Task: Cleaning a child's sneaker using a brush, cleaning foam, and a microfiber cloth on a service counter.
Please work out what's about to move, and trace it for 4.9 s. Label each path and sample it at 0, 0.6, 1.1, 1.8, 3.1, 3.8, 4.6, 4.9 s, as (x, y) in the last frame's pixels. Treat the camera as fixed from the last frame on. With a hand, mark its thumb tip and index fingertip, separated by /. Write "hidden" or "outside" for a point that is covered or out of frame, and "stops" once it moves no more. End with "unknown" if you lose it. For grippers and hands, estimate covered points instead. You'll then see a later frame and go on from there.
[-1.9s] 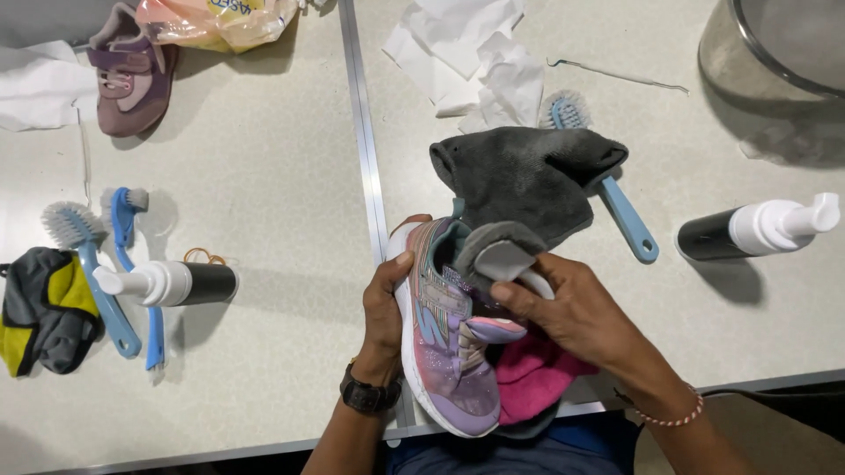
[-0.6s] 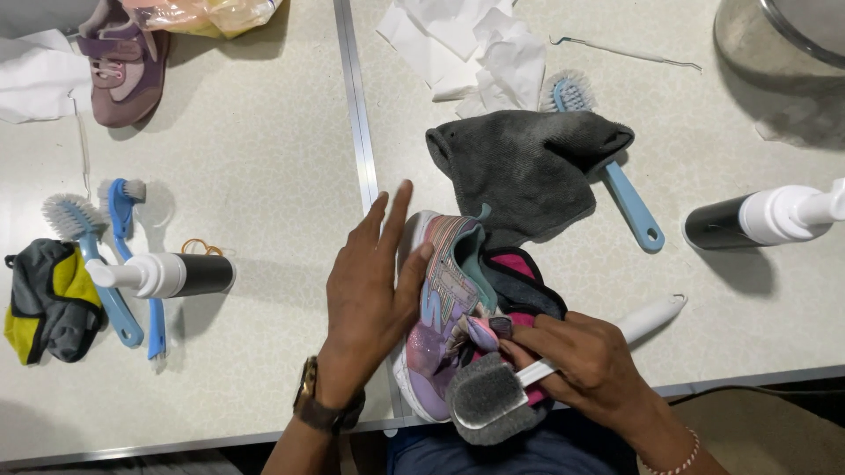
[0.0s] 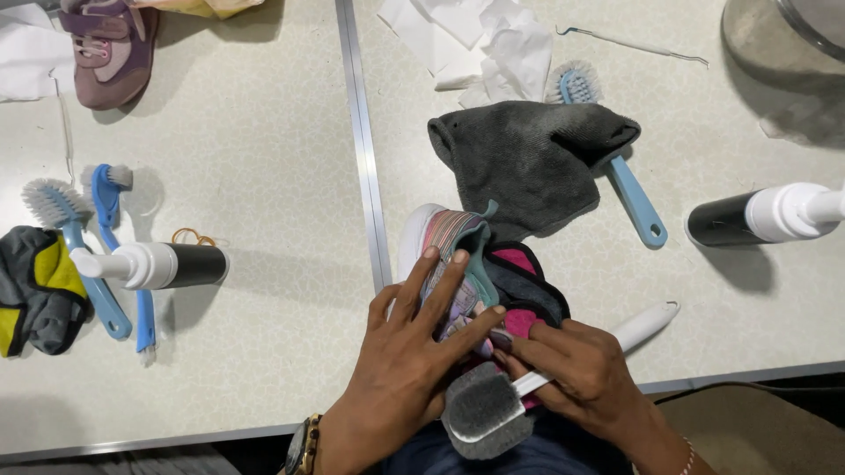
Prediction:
lilac glitter child's sneaker: (449, 270) (439, 264) (426, 276) (422, 264) (417, 274) (452, 254) (445, 253) (445, 252)
gray sponge brush with white handle: (508, 396) (566, 300) (545, 273) (505, 264) (535, 273) (494, 263) (508, 267) (499, 279)
left hand: (437, 375)/(500, 309) (438, 375)/(464, 346) (466, 342)/(476, 339) (455, 326)/(432, 320) (409, 307)/(388, 249) (444, 294)/(416, 233) (440, 296)/(411, 230) (436, 295)/(407, 232)
right hand: (516, 364)/(506, 341) (577, 317)/(582, 310) (571, 300)/(578, 304) (521, 285)/(564, 289) (549, 298)/(601, 315) (499, 268)/(555, 305) (517, 287)/(563, 280) (507, 305)/(551, 300)

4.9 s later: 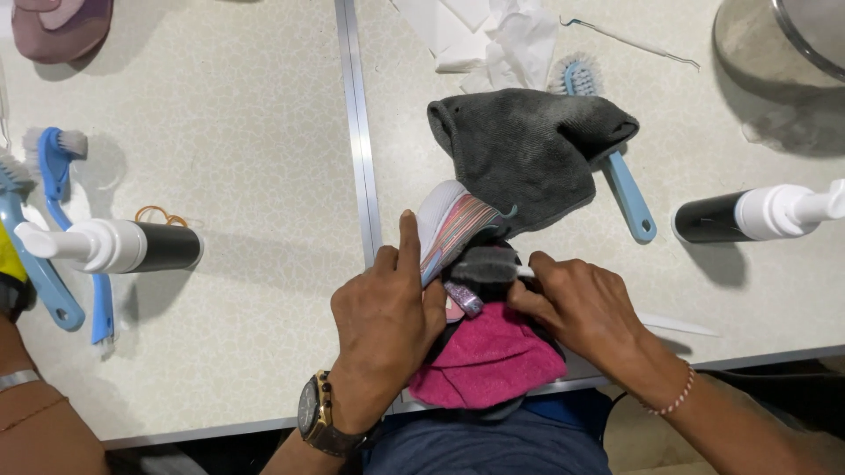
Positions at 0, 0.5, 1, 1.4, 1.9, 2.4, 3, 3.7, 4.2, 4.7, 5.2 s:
lilac glitter child's sneaker: (446, 237) (444, 236) (439, 240) (429, 251) (439, 259) (461, 247) (471, 250) (471, 248) (476, 253) (471, 252) (478, 257)
gray sponge brush with white handle: (495, 268) (490, 276) (502, 251) (521, 249) (524, 243) (512, 268) (511, 294) (515, 288) (521, 278) (512, 303) (526, 267)
left hand: (435, 281)/(408, 215) (435, 283)/(410, 212) (427, 282)/(406, 218) (424, 279)/(399, 221) (437, 278)/(412, 219) (444, 291)/(432, 225) (451, 299)/(439, 231) (449, 297)/(437, 229) (454, 304)/(445, 237) (453, 302)/(438, 234) (458, 305)/(446, 238)
right hand: (503, 293)/(545, 290) (503, 301)/(544, 289) (510, 271)/(545, 273) (527, 285)/(563, 280) (533, 277)/(567, 279) (525, 285)/(561, 285) (515, 321)/(553, 319) (518, 314)/(556, 313) (520, 300)/(556, 297) (516, 331)/(554, 325) (528, 295)/(560, 286)

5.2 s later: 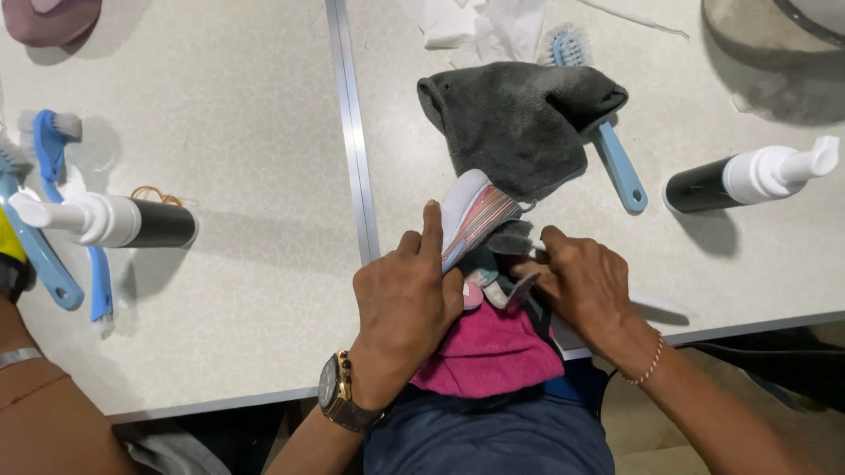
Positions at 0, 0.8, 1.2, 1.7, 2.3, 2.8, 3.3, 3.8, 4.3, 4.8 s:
lilac glitter child's sneaker: (466, 227) (468, 227) (472, 231) (449, 243) (432, 246) (436, 242) (440, 242) (415, 259) (401, 269) (414, 271)
gray sponge brush with white handle: (518, 240) (519, 275) (530, 283) (581, 262) (556, 243) (528, 236) (509, 247) (553, 236) (517, 211) (505, 200)
left hand: (448, 274)/(434, 209) (449, 275)/(433, 209) (452, 275)/(437, 213) (434, 275)/(411, 211) (418, 265)/(405, 204) (423, 265)/(406, 203) (440, 267)/(417, 208) (399, 244)/(383, 167) (451, 196)/(460, 154) (441, 192)/(443, 167)
right hand: (520, 267)/(551, 258) (523, 307)/(559, 305) (546, 309)/(583, 319) (592, 292)/(599, 285) (567, 267)/(575, 260) (532, 267)/(569, 266) (518, 257)/(551, 281) (577, 239)/(585, 296) (526, 212)/(544, 263) (512, 210)/(546, 246)

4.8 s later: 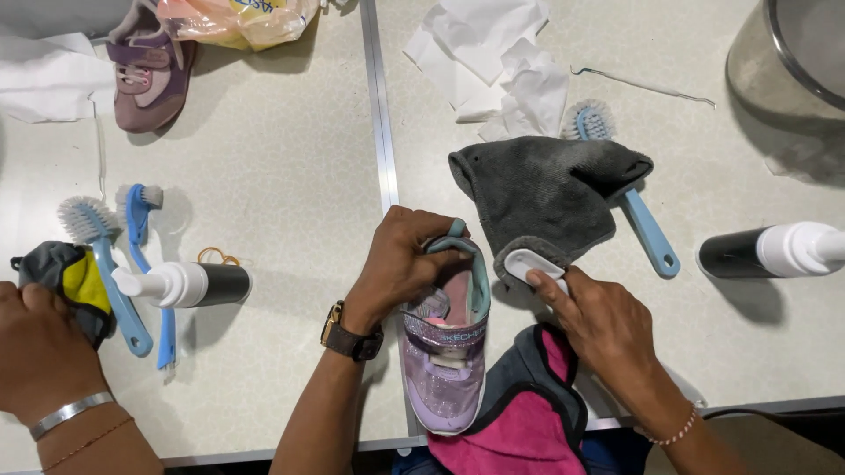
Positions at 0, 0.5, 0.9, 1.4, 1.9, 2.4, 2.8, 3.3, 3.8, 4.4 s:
lilac glitter child's sneaker: (445, 336) (464, 348) (472, 346) (480, 353) (474, 357) (479, 360) (481, 361) (480, 368) (491, 363) (506, 380)
gray sponge brush with white handle: (533, 267) (520, 253) (532, 254) (493, 242) (516, 250) (510, 261) (511, 255) (511, 266) (519, 264) (523, 271)
left hand: (471, 261)/(473, 240) (472, 267)/(472, 246) (473, 267)/(474, 251) (485, 270)/(469, 273) (494, 279)/(487, 275) (455, 273)/(447, 270) (469, 267)/(467, 278) (496, 271)/(469, 281) (488, 274)/(460, 279) (478, 278)/(482, 288)
right hand: (540, 277)/(575, 312) (524, 261)/(560, 296) (538, 263)/(566, 300) (489, 249)/(531, 280) (521, 269)/(563, 293) (572, 277)/(502, 255) (520, 270)/(546, 295) (543, 277)/(583, 326) (525, 268)/(558, 303) (531, 271)/(569, 319)

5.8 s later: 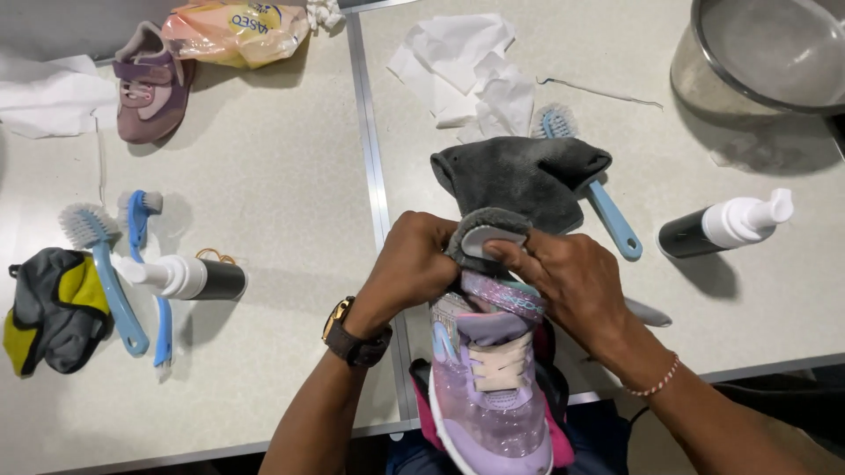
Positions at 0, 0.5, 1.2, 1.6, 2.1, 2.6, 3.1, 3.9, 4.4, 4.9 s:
gray sponge brush with white handle: (492, 241) (508, 256) (509, 258) (526, 258) (516, 247) (506, 243) (510, 249) (515, 254) (504, 250) (497, 247)
left hand: (459, 265)/(462, 271) (462, 266)/(468, 258) (464, 268)/(465, 275) (472, 266)/(460, 263) (467, 264)/(462, 267) (481, 260)/(467, 268) (465, 263)/(456, 269) (457, 260)/(449, 263) stops
right hand: (489, 244)/(530, 275) (509, 275)/(545, 279) (508, 278)/(550, 285) (535, 281)/(572, 284) (520, 268)/(562, 272) (509, 264)/(554, 266) (519, 270)/(561, 271) (523, 274)/(566, 272) (515, 272)/(555, 272) (508, 265)/(549, 264)

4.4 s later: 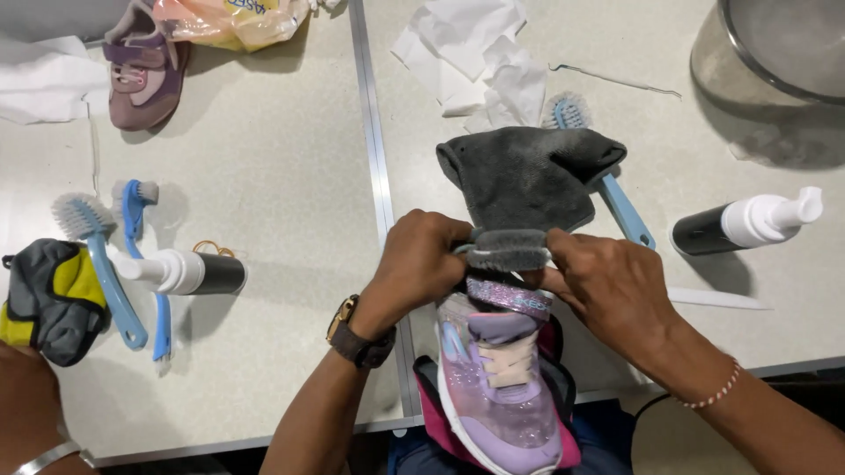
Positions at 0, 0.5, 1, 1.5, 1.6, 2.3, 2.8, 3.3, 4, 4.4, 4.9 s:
lilac glitter child's sneaker: (499, 359) (505, 364) (498, 363) (473, 359) (467, 352) (454, 337) (431, 342) (438, 357) (452, 363) (453, 362) (459, 357)
gray sponge brush with white handle: (515, 249) (509, 246) (510, 249) (527, 264) (542, 253) (606, 246) stops
pink and gray microfiber cloth: (560, 396) (560, 396) (560, 396) (560, 396) (560, 396) (560, 396) (540, 353) (521, 239) (530, 232) (536, 232) (531, 259)
left hand: (465, 261)/(461, 267) (465, 256)/(465, 267) (465, 266)/(480, 257) (462, 266)/(459, 255) (459, 261)/(458, 249) (449, 260)/(442, 237) (427, 256)/(437, 246) (451, 279)/(451, 256) (465, 276)/(459, 252) stops
right hand: (525, 271)/(566, 271) (518, 264)/(560, 263) (522, 272)/(564, 270) (536, 287)/(579, 286) (549, 278)/(592, 279) (512, 317)/(521, 280) (586, 274)/(583, 269) (455, 280)/(463, 227) (471, 282)/(470, 250) (471, 264)/(481, 264) (567, 225)/(541, 229)

